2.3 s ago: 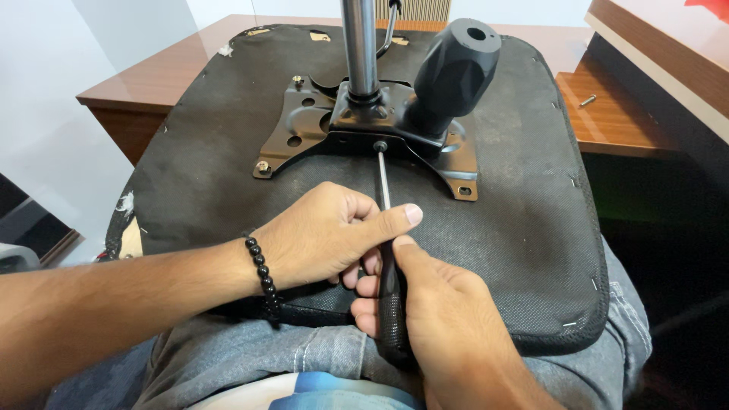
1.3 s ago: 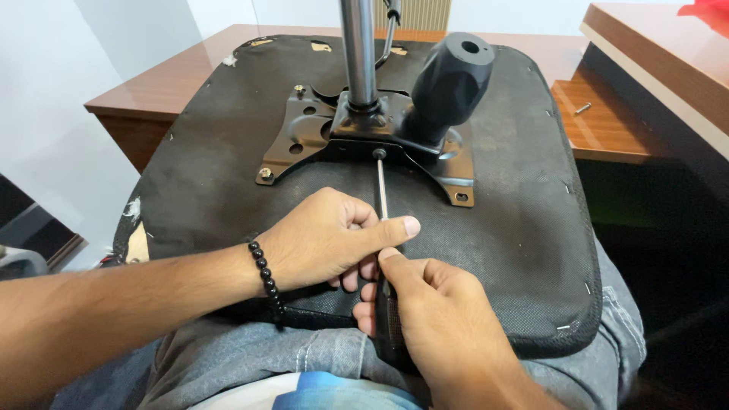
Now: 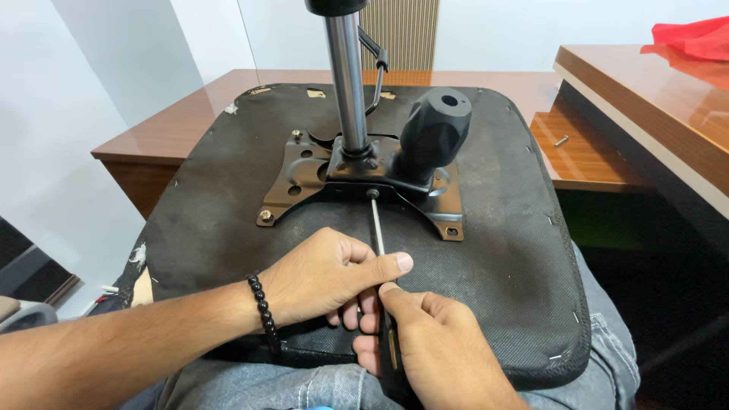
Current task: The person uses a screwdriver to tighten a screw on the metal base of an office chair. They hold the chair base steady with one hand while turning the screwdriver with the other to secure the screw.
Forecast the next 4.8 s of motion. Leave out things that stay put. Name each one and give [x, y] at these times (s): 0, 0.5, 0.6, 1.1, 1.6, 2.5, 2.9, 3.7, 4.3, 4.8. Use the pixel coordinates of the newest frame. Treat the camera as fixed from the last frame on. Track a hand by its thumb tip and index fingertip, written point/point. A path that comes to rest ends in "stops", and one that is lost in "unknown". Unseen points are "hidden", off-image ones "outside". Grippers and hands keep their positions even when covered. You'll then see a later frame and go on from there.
black-handled screwdriver: [385, 305] [386, 302] [386, 304] [384, 307] [387, 301] [362, 304] [368, 304] [348, 305] [342, 301] [350, 266]
left hand: [403, 259]/[375, 305] [406, 259]/[376, 301] [406, 258]/[376, 301] [406, 260]/[376, 300] [405, 261]/[373, 302] [382, 232]/[358, 290] [379, 229]/[357, 296] [382, 241]/[365, 303] [371, 235]/[363, 285] [353, 194]/[371, 257]
right hand: [387, 284]/[372, 318] [389, 285]/[376, 318] [378, 279]/[373, 321] [376, 278]/[373, 319] [367, 293]/[373, 322] [355, 272]/[330, 314] [367, 275]/[350, 298] [325, 330]/[347, 320] [330, 313]/[326, 342] [362, 245]/[338, 269]

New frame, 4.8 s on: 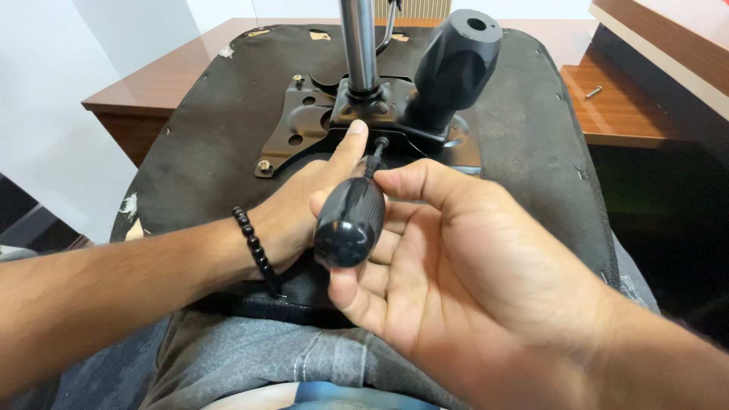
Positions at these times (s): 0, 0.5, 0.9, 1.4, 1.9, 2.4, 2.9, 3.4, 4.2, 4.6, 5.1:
black-handled screwdriver: [359, 203] [373, 212] [359, 230] [368, 217] [387, 202] [377, 229] [382, 219] [356, 191] [364, 231] [363, 227] [366, 234]
left hand: [362, 124]/[381, 200] [400, 169]/[412, 189] [387, 150]/[396, 179] [373, 151]/[384, 178] [373, 153]/[392, 175] [397, 161]/[391, 187] [397, 159]/[391, 204] [355, 139]/[378, 193] [339, 185]/[348, 222] [345, 180]/[380, 234] [352, 183]/[359, 238]
right hand: [374, 171]/[346, 198] [331, 217]/[380, 199] [295, 293]/[347, 188] [310, 284]/[373, 175] [340, 237]/[429, 187] [333, 284]/[355, 194] [330, 287]/[401, 183] [323, 253]/[366, 176] [336, 319]/[368, 223] [323, 294]/[360, 214] [338, 311]/[351, 210]

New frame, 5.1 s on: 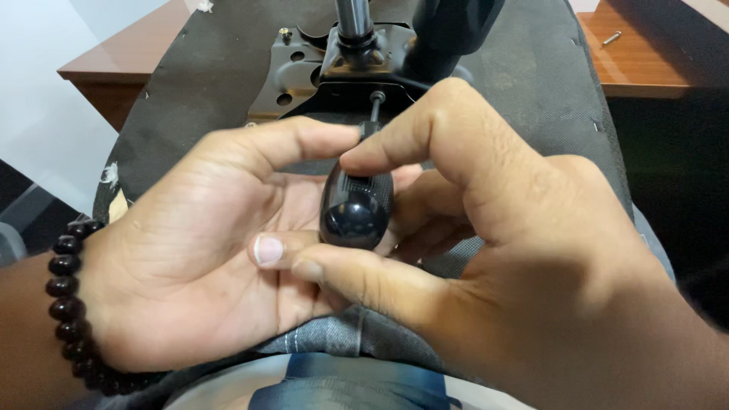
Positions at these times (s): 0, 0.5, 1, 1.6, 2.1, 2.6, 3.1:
black-handled screwdriver: [360, 188] [352, 202] [360, 216] stops
left hand: [344, 129]/[353, 194] [350, 130]/[377, 192] [344, 135]/[327, 197] [345, 137]/[325, 177] [346, 142]/[338, 181] [349, 149]/[337, 184] [349, 152]/[337, 186]
right hand: [329, 274]/[342, 158] [325, 293]/[345, 192] [327, 287]/[311, 182] [322, 288]/[306, 201] [325, 289]/[304, 203] [324, 287]/[303, 199] [326, 290]/[313, 211]

